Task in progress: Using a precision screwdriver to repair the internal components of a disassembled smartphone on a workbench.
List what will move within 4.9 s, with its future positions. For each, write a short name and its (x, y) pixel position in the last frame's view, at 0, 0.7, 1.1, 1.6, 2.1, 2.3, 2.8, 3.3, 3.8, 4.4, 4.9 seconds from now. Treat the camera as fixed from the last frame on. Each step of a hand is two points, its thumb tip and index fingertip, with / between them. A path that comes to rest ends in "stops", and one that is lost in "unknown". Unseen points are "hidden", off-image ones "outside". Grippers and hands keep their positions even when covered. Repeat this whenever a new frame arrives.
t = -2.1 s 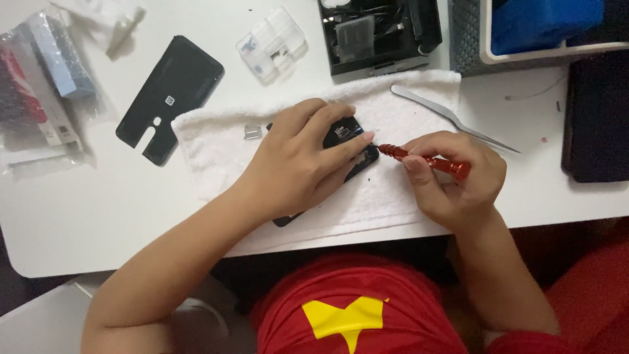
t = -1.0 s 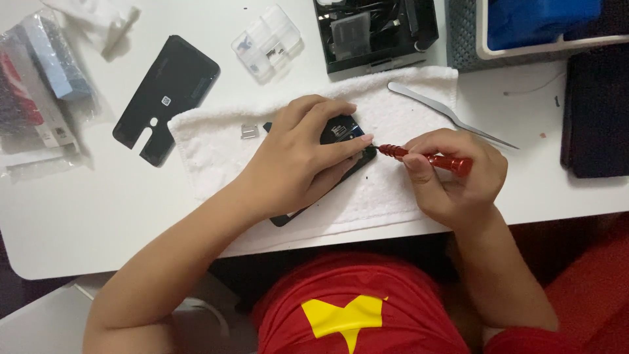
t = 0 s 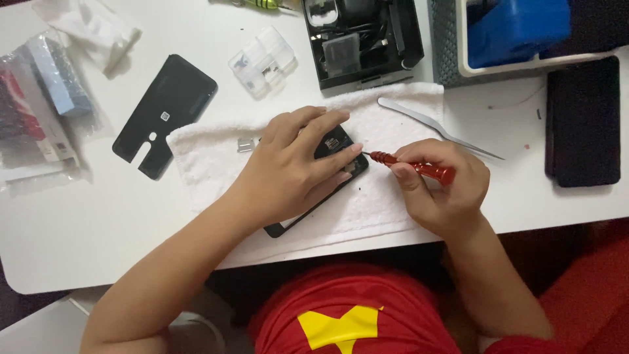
left hand: (352, 168)/(358, 147) (349, 166)/(351, 154) (348, 165)/(348, 156) (347, 167)/(348, 156) (346, 168)/(346, 156) (348, 169)/(347, 155) (353, 171)/(355, 156) (352, 171)/(354, 156) (350, 166)/(347, 157) (344, 142)/(343, 160) (334, 141)/(333, 144)
right hand: (395, 167)/(411, 152) (397, 165)/(411, 153) (395, 166)/(409, 153) (392, 169)/(407, 153) (392, 167)/(409, 153) (394, 167)/(408, 154) (392, 167)/(407, 153) (395, 168)/(409, 155) (396, 170)/(414, 154) (407, 175)/(420, 159) (407, 169)/(415, 155)

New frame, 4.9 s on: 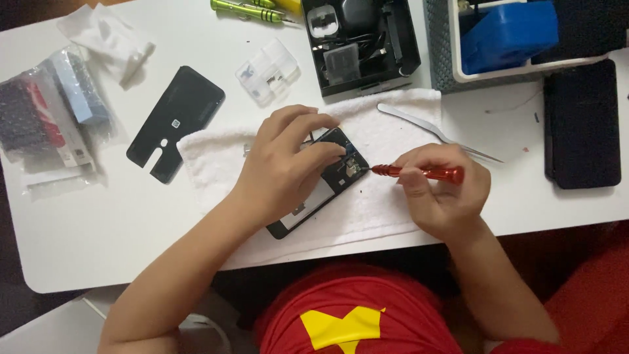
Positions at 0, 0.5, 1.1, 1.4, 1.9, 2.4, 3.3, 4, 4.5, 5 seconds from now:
red precision screwdriver: (415, 172) (404, 174) (404, 173) (405, 173) (405, 173) (404, 173) (409, 166) (404, 168) (397, 165) (383, 135)
left hand: (334, 145)/(333, 148) (344, 159)/(339, 160) (347, 161)/(344, 165) (348, 173)/(346, 168) (350, 172)/(342, 170) (346, 168)/(332, 168) (342, 167)/(335, 163) (343, 165)/(340, 160) (340, 159)/(345, 151) (355, 149)/(361, 145)
right hand: (405, 171)/(412, 158) (388, 176)/(398, 164) (391, 174)/(401, 161) (389, 176)/(400, 163) (390, 175)/(399, 162) (388, 175)/(399, 162) (395, 166)/(410, 154) (389, 169)/(403, 156) (379, 167)/(392, 156) (349, 145)/(387, 146)

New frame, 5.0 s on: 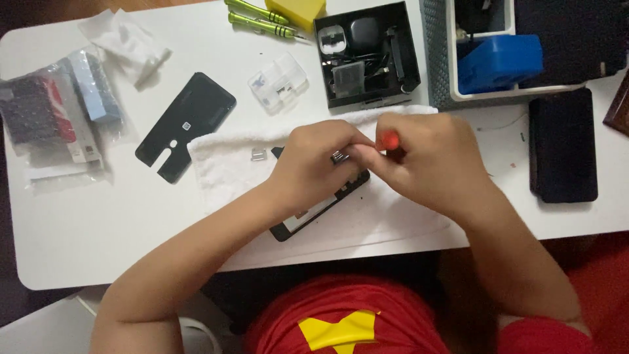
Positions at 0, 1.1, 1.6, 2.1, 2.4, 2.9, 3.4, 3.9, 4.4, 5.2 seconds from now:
red precision screwdriver: (387, 143) hidden hidden hidden hidden hidden (386, 129) (379, 143) (373, 149) (376, 151)
left hand: (360, 155)/(366, 151) (355, 156)/(363, 162) (338, 165)/(360, 169) (356, 156)/(371, 168) (350, 161)/(365, 178) (359, 156)/(365, 163) (269, 93)/(284, 89) (271, 97)/(280, 85) (277, 97)/(283, 86) (275, 88)/(276, 93)
right hand: (355, 151)/(390, 153) (385, 155)/(370, 148) (385, 156)/(369, 158) (401, 153)/(376, 152) (345, 151)/(381, 153) (354, 154)/(380, 153) (364, 106)/(373, 132) (345, 127)/(354, 143) (340, 139)/(349, 149) (341, 143)/(352, 152)

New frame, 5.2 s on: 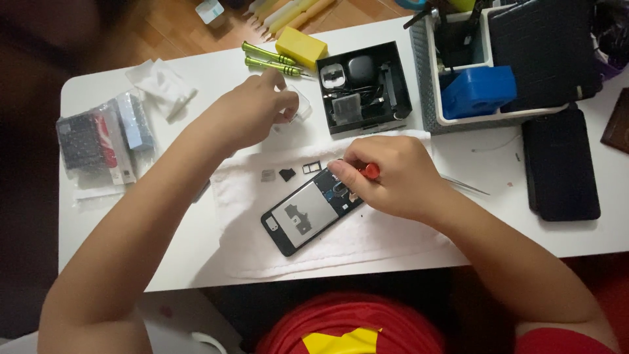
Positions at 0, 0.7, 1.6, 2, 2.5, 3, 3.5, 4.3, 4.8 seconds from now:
red precision screwdriver: (367, 170) (368, 172) (370, 172) (372, 170) (373, 170) (377, 163) (431, 187) (442, 180) (456, 178)
left hand: (282, 118)/(283, 121) (277, 122)/(287, 122) (277, 116)/(288, 121) (283, 116)/(291, 118) (286, 115)/(297, 111) (292, 112)/(285, 109) (312, 173)/(323, 173) (371, 194)/(379, 190) (368, 170)/(368, 170)
right hand: (334, 163)/(346, 171) (336, 161)/(346, 170) (338, 171)/(347, 171) (339, 170)/(348, 171) (339, 169)/(348, 172) (344, 158)/(353, 170) (432, 166)/(421, 181) (434, 164)/(435, 175) (448, 162)/(451, 170)

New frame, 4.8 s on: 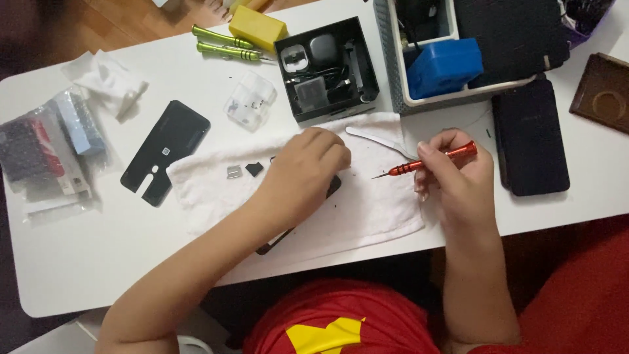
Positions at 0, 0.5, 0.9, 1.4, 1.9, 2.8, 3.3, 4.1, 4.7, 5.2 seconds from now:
red precision screwdriver: (429, 161) (428, 160) (428, 160) (409, 172) (400, 181) (398, 186) (400, 191) (402, 190) (388, 208) (387, 208)
left hand: (339, 158)/(339, 158) (345, 182)/(345, 183) (320, 170)/(318, 170) (327, 177)/(327, 178) (338, 178)/(331, 183) (338, 176)/(329, 187) (329, 178)/(326, 179) (328, 186)/(326, 185) (322, 185)/(327, 184) (319, 185)/(324, 186)
right hand: (420, 145)/(424, 153) (421, 144)/(422, 156) (419, 145)/(424, 155) (401, 159)/(390, 168) (391, 164)/(384, 181) (388, 174)/(384, 186) (396, 189)/(384, 187) (404, 188)/(392, 183) (390, 222)/(375, 205) (386, 220)/(373, 199)

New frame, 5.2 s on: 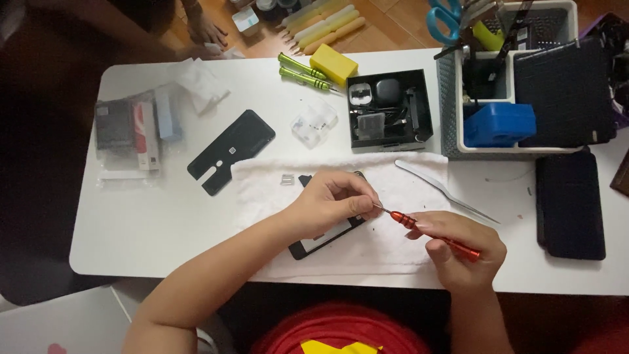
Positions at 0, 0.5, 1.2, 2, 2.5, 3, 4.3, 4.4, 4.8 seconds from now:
red precision screwdriver: (432, 235) (423, 234) (416, 234) (411, 227) (403, 227) (415, 232) (423, 216) (422, 215) (418, 208)
left hand: (373, 203)/(374, 205) (374, 195)/(378, 198) (368, 190)/(378, 194) (367, 187)/(376, 187) (365, 182)/(368, 189) (371, 190)/(379, 194) (376, 212)/(380, 207) (381, 210)/(384, 204) (384, 212)/(385, 206)
right hand: (431, 245)/(419, 225) (417, 245)/(410, 227) (408, 240)/(403, 224) (408, 240)/(397, 211) (393, 232)/(387, 213) (405, 228)/(400, 214) (413, 209)/(404, 209) (411, 207)/(402, 205) (401, 199)/(400, 208)

